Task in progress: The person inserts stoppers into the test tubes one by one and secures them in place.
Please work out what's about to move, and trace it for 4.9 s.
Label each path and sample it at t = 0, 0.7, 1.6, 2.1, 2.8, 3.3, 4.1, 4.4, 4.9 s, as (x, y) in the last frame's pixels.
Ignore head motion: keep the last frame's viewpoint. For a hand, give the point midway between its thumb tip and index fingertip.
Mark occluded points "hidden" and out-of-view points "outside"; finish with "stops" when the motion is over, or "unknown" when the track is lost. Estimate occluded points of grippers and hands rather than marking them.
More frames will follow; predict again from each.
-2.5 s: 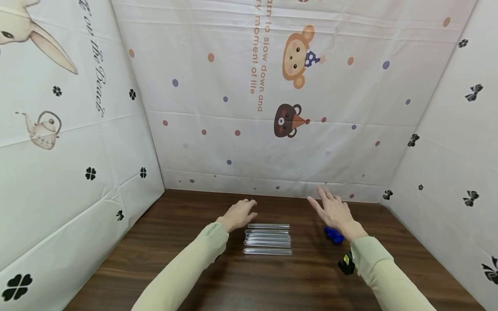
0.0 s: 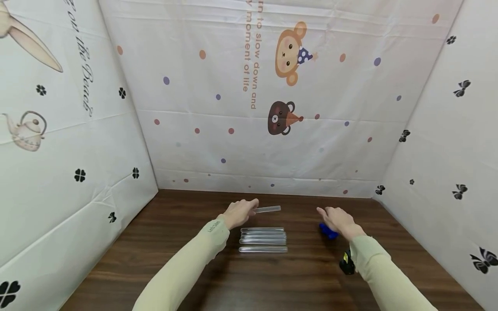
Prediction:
right hand: (326, 211) (325, 225) (324, 221) (314, 212) (301, 208) (295, 210) (291, 211) stops

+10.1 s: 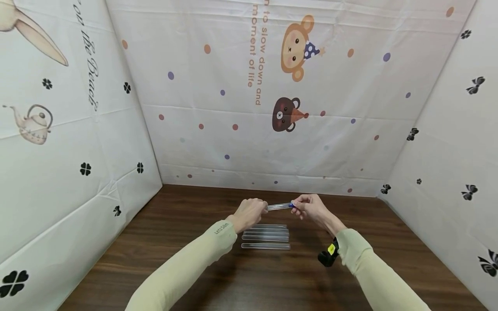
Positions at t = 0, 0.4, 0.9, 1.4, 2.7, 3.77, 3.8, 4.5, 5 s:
clear test tube: (272, 207) (271, 206) (270, 204) (270, 205) (273, 207) (258, 201) (256, 200) (221, 206) (204, 208)
blue stopper: (292, 205) (290, 205) (289, 202) (291, 201) (290, 203) (269, 189) (267, 188) (230, 189) (214, 192)
left hand: (263, 213) (266, 211) (268, 209) (270, 208) (270, 212) (255, 208) (254, 208) (222, 211) (206, 211)
right hand: (294, 206) (293, 205) (292, 200) (293, 204) (296, 207) (296, 206) (297, 207) (318, 212) (331, 216)

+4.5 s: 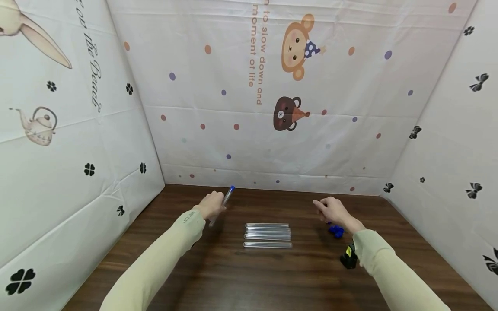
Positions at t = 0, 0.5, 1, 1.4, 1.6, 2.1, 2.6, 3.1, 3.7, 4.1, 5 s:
clear test tube: (223, 206) (206, 208) (197, 210) (193, 212) (193, 212) hidden hidden hidden hidden (187, 220) (187, 220)
blue stopper: (232, 188) (216, 191) (204, 196) (199, 198) (199, 199) (197, 202) stops
left hand: (224, 211) (208, 210) (198, 213) (192, 216) (191, 217) (190, 216) (190, 217) (190, 217) (218, 206) (248, 214) (259, 226)
right hand: (320, 211) (332, 215) (337, 214) (336, 217) (335, 217) (335, 217) (337, 218) (338, 216) (337, 221) stops

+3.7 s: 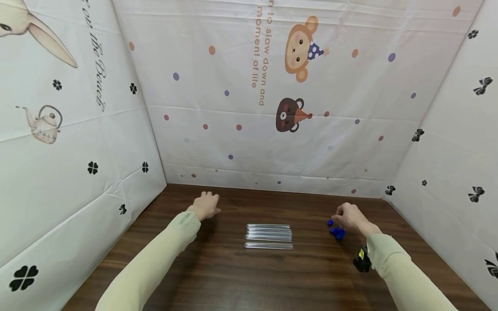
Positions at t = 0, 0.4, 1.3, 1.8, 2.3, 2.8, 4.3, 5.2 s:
clear test tube: (268, 225) (268, 225) (268, 225) (268, 225) (268, 225) (267, 224) (261, 210) (266, 210)
blue stopper: (331, 223) (331, 223) (331, 223) (328, 223) (329, 223) hidden (322, 209) (306, 207)
left hand: (220, 206) (250, 215) (261, 226) (262, 229) (262, 228) (262, 227) (256, 213) (261, 213)
right hand: (338, 222) (338, 222) (336, 221) (334, 221) (332, 223) (333, 225) (324, 212) (309, 209)

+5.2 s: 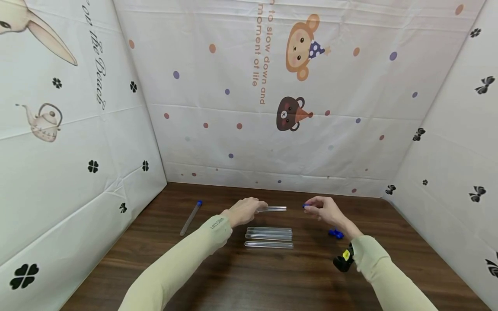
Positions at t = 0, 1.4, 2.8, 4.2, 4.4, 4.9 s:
blue stopper: (307, 206) (293, 209) stops
right hand: (309, 208) (295, 211) stops

